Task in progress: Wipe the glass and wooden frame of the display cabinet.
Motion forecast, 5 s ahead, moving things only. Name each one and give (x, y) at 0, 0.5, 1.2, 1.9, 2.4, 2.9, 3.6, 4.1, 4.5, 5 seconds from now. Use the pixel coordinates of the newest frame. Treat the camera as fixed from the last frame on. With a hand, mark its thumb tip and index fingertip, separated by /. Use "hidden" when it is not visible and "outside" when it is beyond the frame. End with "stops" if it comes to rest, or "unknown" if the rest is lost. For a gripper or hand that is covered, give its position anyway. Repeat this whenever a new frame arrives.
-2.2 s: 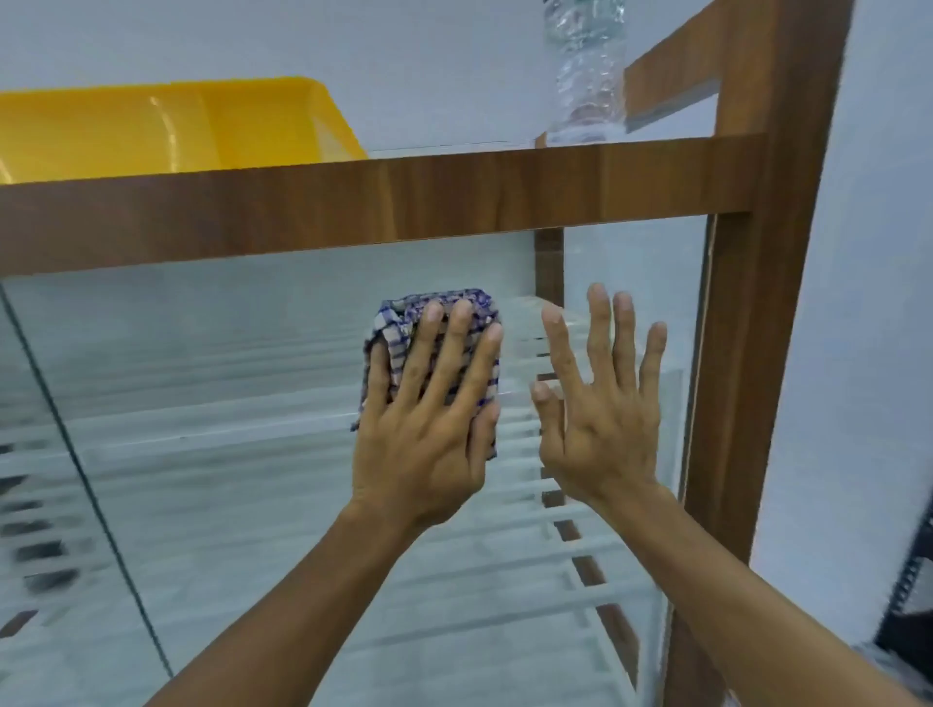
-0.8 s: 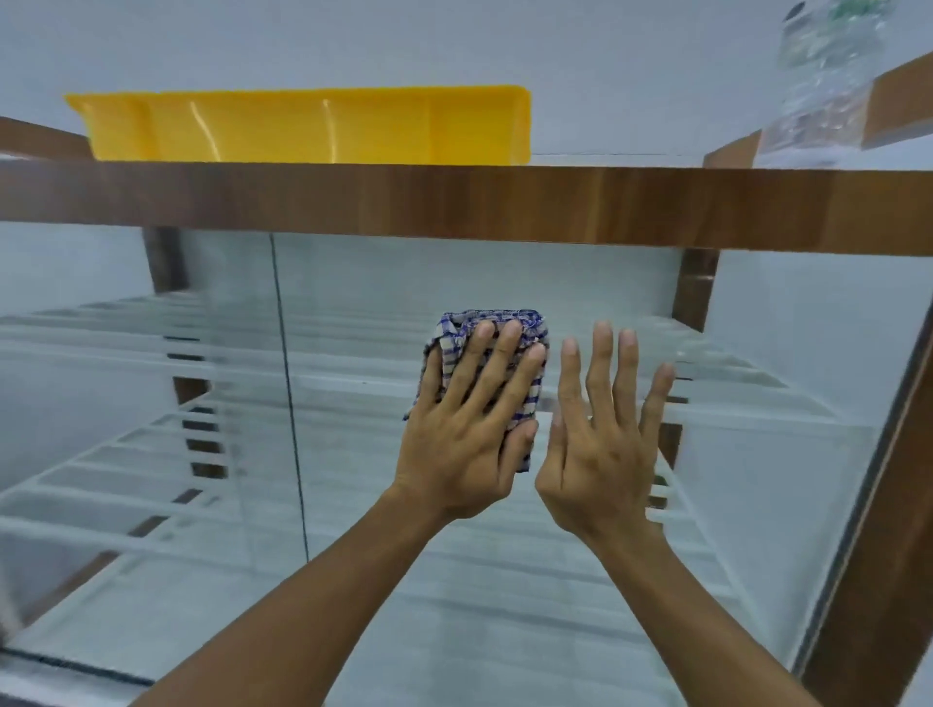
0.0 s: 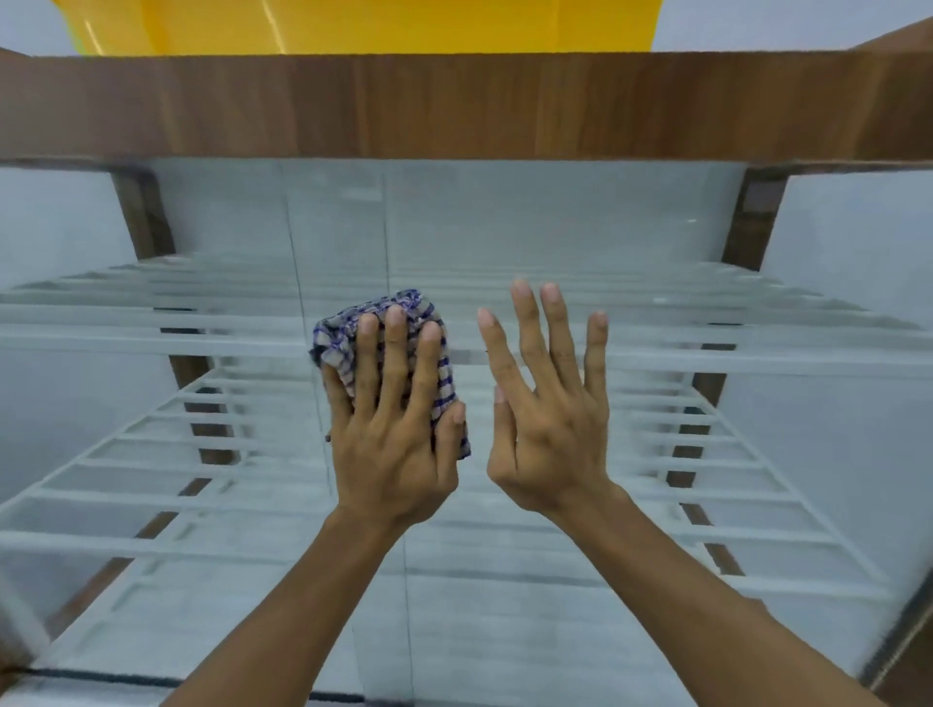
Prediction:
blue and white checkered cloth: (391, 367) (721, 371) outside (523, 406) (428, 465) (679, 428) outside outside (750, 481) (419, 467)
left hand: (449, 394)/(416, 323) (769, 410)/(791, 334) outside (570, 436)/(573, 366) (476, 481)/(462, 414) (748, 470)/(769, 398) outside outside (803, 518)/(846, 463) (469, 490)/(449, 424)
right hand: (505, 372)/(497, 300) (822, 379)/(842, 309) outside (603, 418)/(614, 349) (501, 460)/(509, 393) (748, 462)/(785, 400) outside outside (804, 514)/(870, 445) (479, 498)/(496, 435)

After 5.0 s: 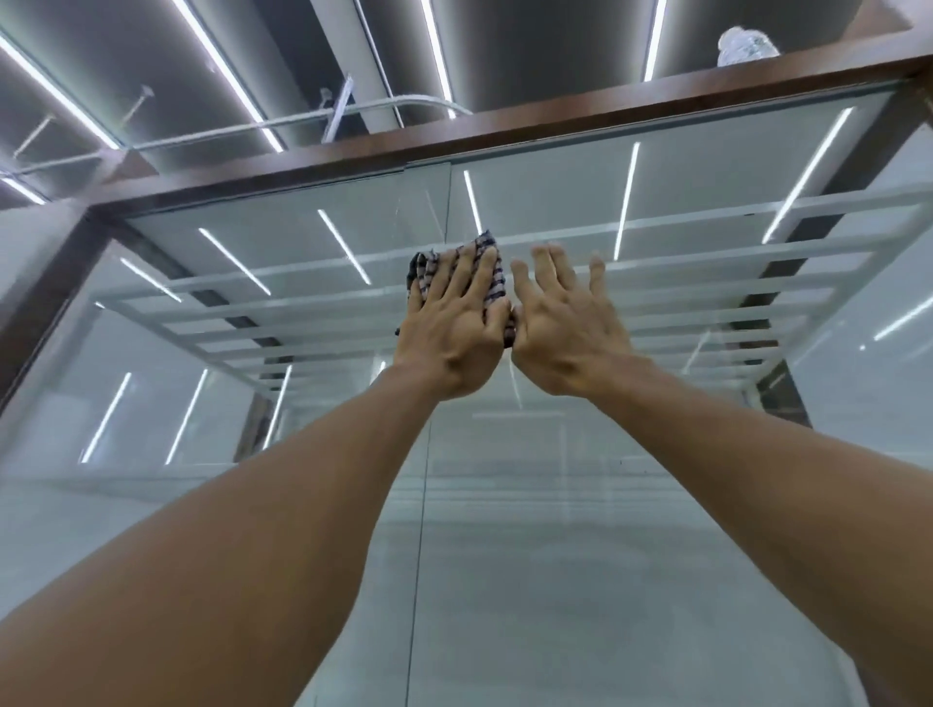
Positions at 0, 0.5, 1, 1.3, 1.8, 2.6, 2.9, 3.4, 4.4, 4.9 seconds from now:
blue and white checkered cloth: (458, 289) (517, 301) (828, 300) (930, 261) (929, 342) (422, 352) (464, 413) (751, 329) (847, 405) (530, 392)
left hand: (499, 296)/(483, 246) (568, 308)/(546, 252) (916, 314)/(890, 240) outside outside (467, 362)/(448, 301) (509, 426)/(496, 350) (848, 347)/(799, 264) outside/(914, 344) (586, 410)/(565, 336)
right hand: (509, 303)/(519, 253) (603, 321)/(598, 264) (917, 292)/(907, 230) outside outside (502, 361)/(509, 299) (517, 364)/(516, 301) (872, 353)/(849, 285) outside/(930, 328) (608, 403)/(605, 333)

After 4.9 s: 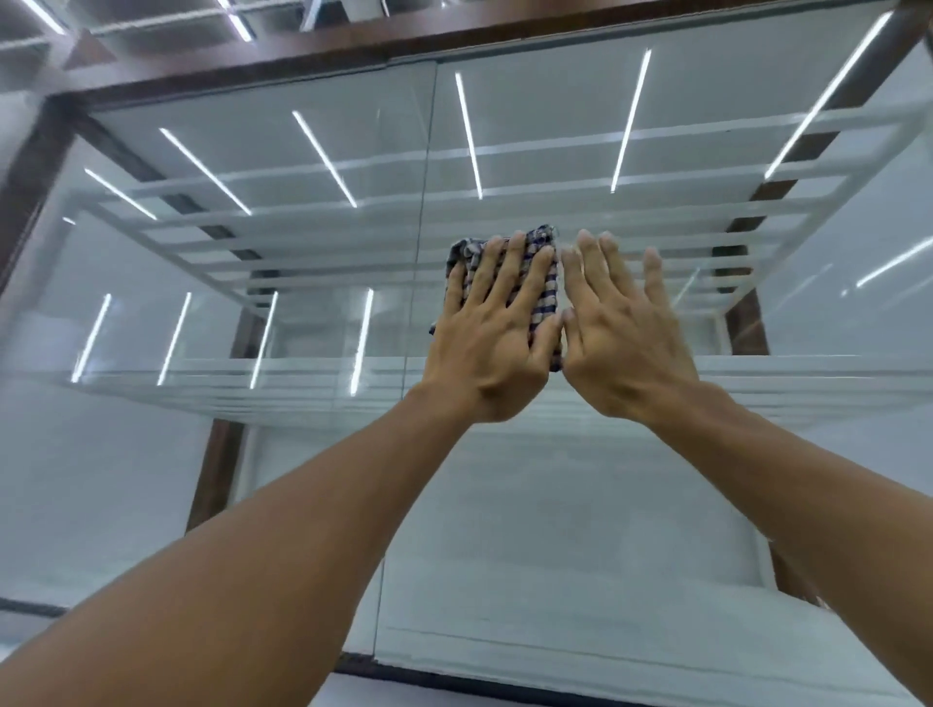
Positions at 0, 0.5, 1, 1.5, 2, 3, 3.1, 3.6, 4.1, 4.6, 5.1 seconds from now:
blue and white checkered cloth: (501, 296) (446, 353) (702, 296) outside (879, 368) (381, 408) (447, 416) (773, 342) outside (847, 452) (500, 434)
left hand: (550, 312)/(537, 244) (492, 372)/(483, 297) (783, 319)/(754, 237) outside outside (435, 426)/(413, 350) (496, 438)/(484, 357) (861, 383)/(847, 293) outside outside/(929, 404) (553, 460)/(538, 378)
right hand: (570, 304)/(575, 243) (516, 341)/(517, 276) (819, 324)/(814, 251) outside outside (496, 392)/(504, 320) (527, 403)/(538, 330) (901, 379)/(914, 304) outside outside (571, 448)/(579, 373)

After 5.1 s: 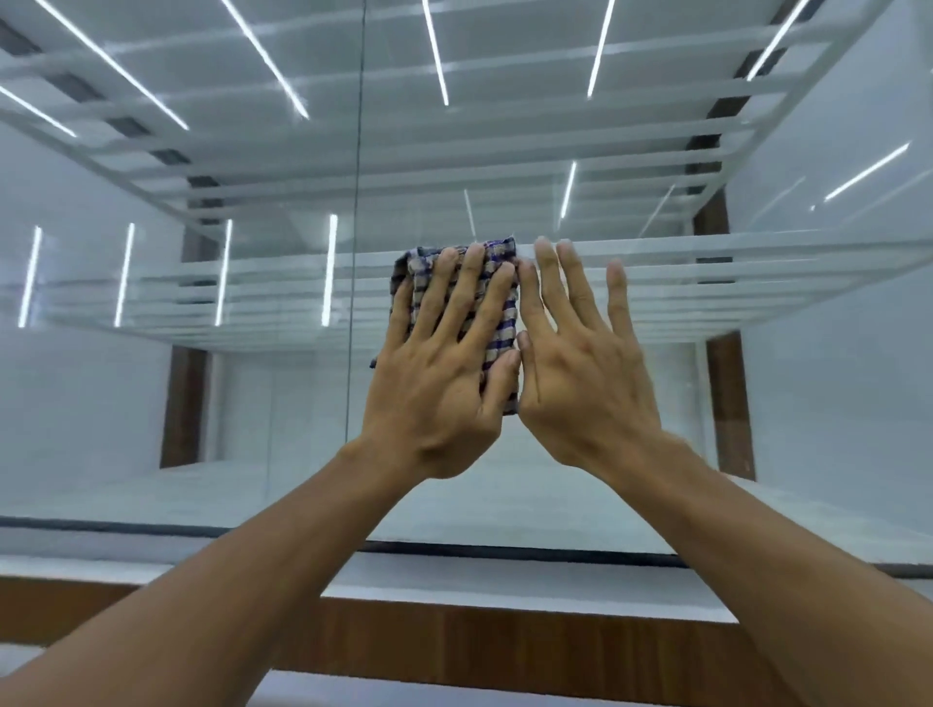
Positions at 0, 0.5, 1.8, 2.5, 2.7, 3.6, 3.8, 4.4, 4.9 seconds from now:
blue and white checkered cloth: (453, 324) (342, 399) outside outside outside (852, 472) (751, 464) (402, 448) (311, 251)
left hand: (506, 345)/(492, 265) (396, 425)/(378, 341) outside outside outside (872, 541)/outside (764, 532)/(828, 471) (438, 491)/(461, 414) (349, 267)/(344, 205)
right hand: (524, 332)/(534, 259) (445, 380)/(445, 308) outside outside outside outside (878, 545)/outside (454, 496)/(502, 405) (372, 271)/(377, 207)

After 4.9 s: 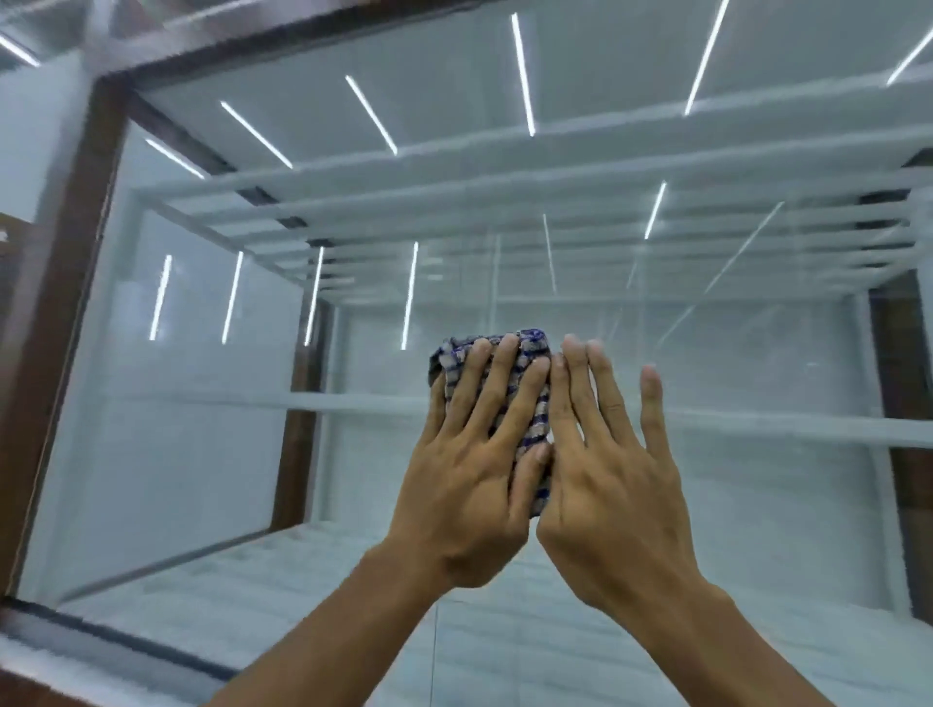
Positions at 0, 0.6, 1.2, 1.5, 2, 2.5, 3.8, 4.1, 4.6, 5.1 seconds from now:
blue and white checkered cloth: (490, 414) (657, 14) outside outside outside outside outside outside outside outside
left hand: (534, 438)/(524, 359) (719, 16)/outside outside outside outside outside outside outside outside outside
right hand: (560, 443)/(561, 361) (747, 15)/outside outside outside outside outside outside outside outside outside/(922, 190)

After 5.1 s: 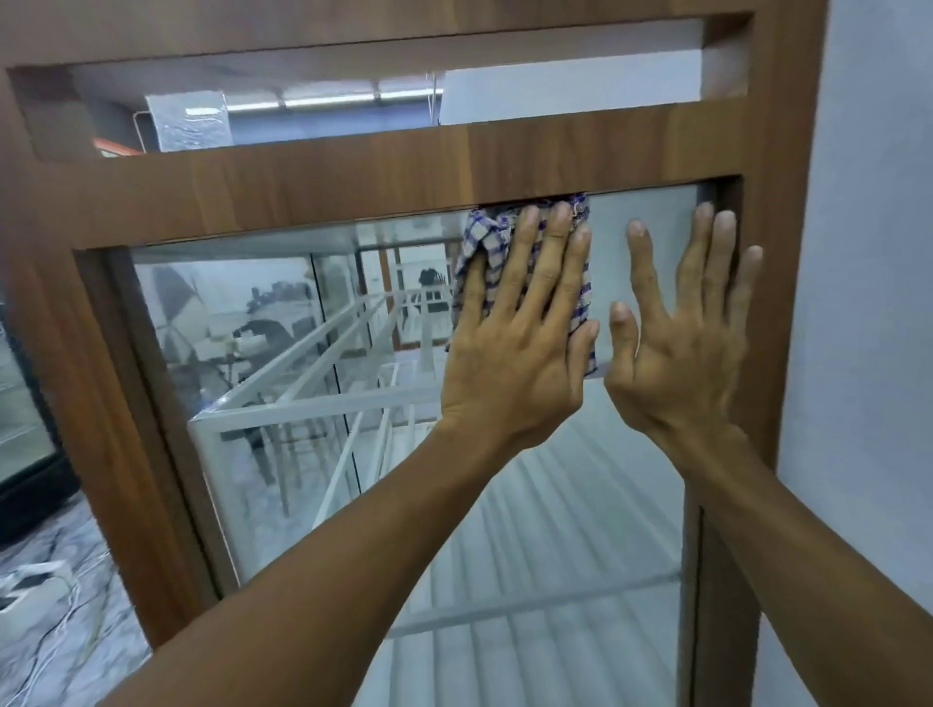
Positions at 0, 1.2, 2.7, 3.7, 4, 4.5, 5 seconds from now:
blue and white checkered cloth: (525, 284) (207, 338) (656, 306) (227, 419) (479, 369) (647, 388) (383, 447)
left hand: (585, 313)/(566, 226) (283, 348)/(226, 269) (702, 353)/(711, 269) (295, 433)/(231, 362) (543, 395)/(517, 317) (702, 433)/(719, 359) (448, 465)/(415, 400)
right hand: (631, 287)/(653, 215) (315, 331)/(313, 257) (727, 337)/(737, 267) (351, 415)/(338, 342) (590, 389)/(616, 321) (707, 445)/(731, 364) (463, 476)/(475, 392)

